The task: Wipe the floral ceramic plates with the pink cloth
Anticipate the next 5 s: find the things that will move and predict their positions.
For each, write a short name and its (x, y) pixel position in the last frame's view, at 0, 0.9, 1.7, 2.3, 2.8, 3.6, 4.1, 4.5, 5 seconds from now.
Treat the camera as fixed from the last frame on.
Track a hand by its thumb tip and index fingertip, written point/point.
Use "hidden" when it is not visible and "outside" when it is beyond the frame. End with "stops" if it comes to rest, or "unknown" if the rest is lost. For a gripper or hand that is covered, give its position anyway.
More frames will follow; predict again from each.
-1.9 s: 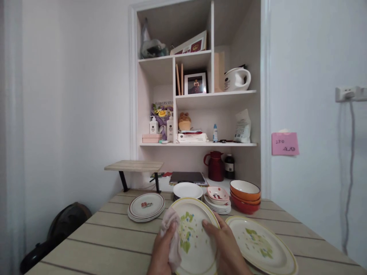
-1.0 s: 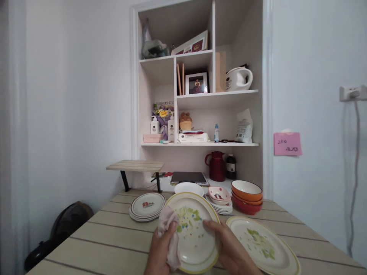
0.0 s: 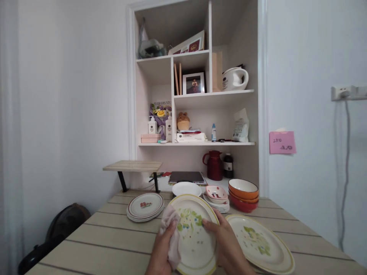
yellow-rimmed floral ceramic plate: (192, 234) (186, 222) (194, 239) (193, 237) (193, 228) (198, 239) (195, 240) (193, 231) (192, 225)
pink cloth: (171, 231) (168, 231) (171, 237) (170, 233) (175, 236) (175, 238) (172, 236) (174, 236) (176, 238)
left hand: (177, 221)/(178, 214) (177, 223)/(177, 215) (180, 229)/(178, 218) (177, 223)/(173, 215) (182, 225)/(185, 218) (184, 230)/(180, 219) (178, 225)/(178, 218) (178, 222)/(183, 220) (181, 223)/(187, 220)
right hand: (204, 220)/(206, 204) (197, 220)/(193, 212) (204, 218)/(199, 205) (204, 217)/(208, 207) (206, 216)/(211, 209) (212, 210)/(209, 197) (203, 221)/(200, 208) (203, 217)/(205, 206) (203, 218)/(208, 210)

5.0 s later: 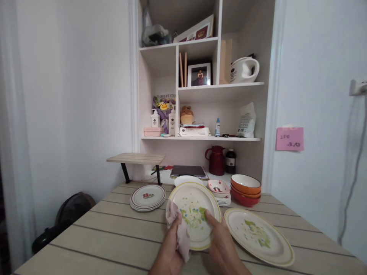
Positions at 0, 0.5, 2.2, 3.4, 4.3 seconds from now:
yellow-rimmed floral ceramic plate: (194, 216) (187, 217) (197, 227) (193, 223) (195, 227)
pink cloth: (178, 228) (170, 227) hidden (174, 226) (171, 226)
left hand: (183, 214)/(188, 211) (178, 215)/(178, 210) unknown
right hand: (205, 210)/(210, 203) (201, 211)/(196, 206) (205, 211)/(200, 205) (206, 208)/(212, 200) (208, 211)/(206, 196)

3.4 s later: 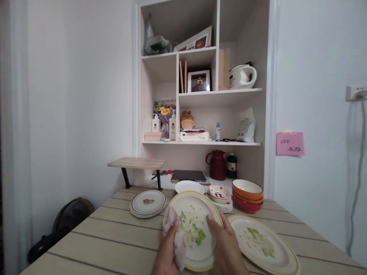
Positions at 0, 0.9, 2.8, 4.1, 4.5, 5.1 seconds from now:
yellow-rimmed floral ceramic plate: (194, 230) (197, 235) (198, 231) (201, 238) (197, 237) (196, 218)
pink cloth: (175, 233) (172, 233) (176, 233) (175, 234) (173, 231) (182, 232)
left hand: (179, 219)/(185, 216) (179, 222)/(173, 210) (182, 222)/(176, 209) (180, 224)/(173, 211) (180, 219)/(181, 213) (187, 222)/(188, 215)
right hand: (208, 215)/(214, 206) (209, 217)/(208, 201) (210, 215)/(202, 204) (212, 214)/(208, 201) (206, 216)/(205, 205) (206, 213)/(204, 207)

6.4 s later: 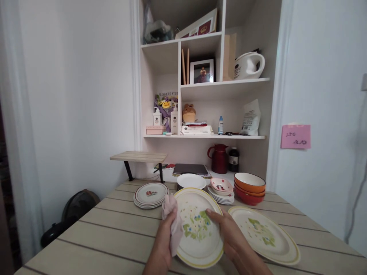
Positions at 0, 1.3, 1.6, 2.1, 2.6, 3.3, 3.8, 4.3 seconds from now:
yellow-rimmed floral ceramic plate: (197, 227) (191, 209) (196, 219) (201, 227) (197, 221) (192, 212) (205, 228) (200, 219)
pink cloth: (173, 220) (176, 220) (174, 220) (177, 223) (178, 223) (178, 224) stops
left hand: (180, 210)/(184, 208) (182, 210)/(178, 203) (181, 212)/(175, 201) (183, 214)/(178, 204) unknown
right hand: (205, 210)/(204, 202) (205, 205)/(203, 197) (213, 203)/(208, 192) (210, 210)/(204, 196) (209, 207)/(210, 197) (207, 204)/(203, 200) (215, 207)/(208, 195) (210, 206)/(213, 198)

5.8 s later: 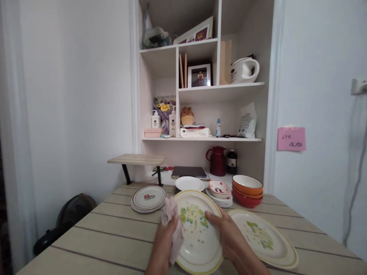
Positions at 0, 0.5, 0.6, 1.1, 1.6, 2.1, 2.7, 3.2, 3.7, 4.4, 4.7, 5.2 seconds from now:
yellow-rimmed floral ceramic plate: (197, 231) (195, 227) (195, 226) (195, 219) (197, 227) (203, 233) (197, 225) (202, 219) (202, 224) (202, 226) (199, 225) (202, 214)
pink cloth: (173, 225) (173, 224) (173, 224) (175, 226) (171, 224) (175, 225) (173, 219) (179, 216) (178, 216) (177, 216) (175, 218) (188, 226)
right hand: (206, 212)/(204, 200) (207, 210)/(211, 200) (207, 210)/(212, 200) (207, 211)/(216, 204) (213, 206)/(213, 193) (207, 216)/(205, 211) (208, 208)/(211, 199) (213, 206)/(210, 199) (214, 206)/(218, 191) (211, 208)/(210, 201) (211, 206)/(211, 199) (215, 207)/(219, 201)

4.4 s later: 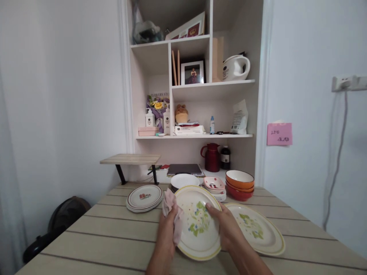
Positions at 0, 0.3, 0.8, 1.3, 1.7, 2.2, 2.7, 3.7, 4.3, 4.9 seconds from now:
yellow-rimmed floral ceramic plate: (197, 222) (194, 221) (197, 210) (197, 217) (203, 230) (199, 228) (197, 213) (204, 234) (198, 227) (190, 210)
pink cloth: (173, 214) (170, 216) (183, 223) (177, 221) (177, 224) (175, 219) (180, 221) (177, 225) (174, 219) (173, 219)
left hand: (178, 204)/(176, 198) (174, 205)/(170, 199) (189, 213)/(186, 206) (185, 213)/(181, 202) (186, 220)/(186, 210) (182, 212)/(185, 207) (187, 214)/(189, 210) (185, 219)/(184, 207) (180, 211)/(186, 209) (180, 211)/(178, 204)
right hand: (206, 204)/(204, 197) (206, 202)/(206, 195) (209, 203)/(213, 197) (210, 199)/(211, 187) (210, 208)/(206, 195) (206, 205)/(206, 195) (210, 201)/(218, 194) (211, 208)/(205, 194) stops

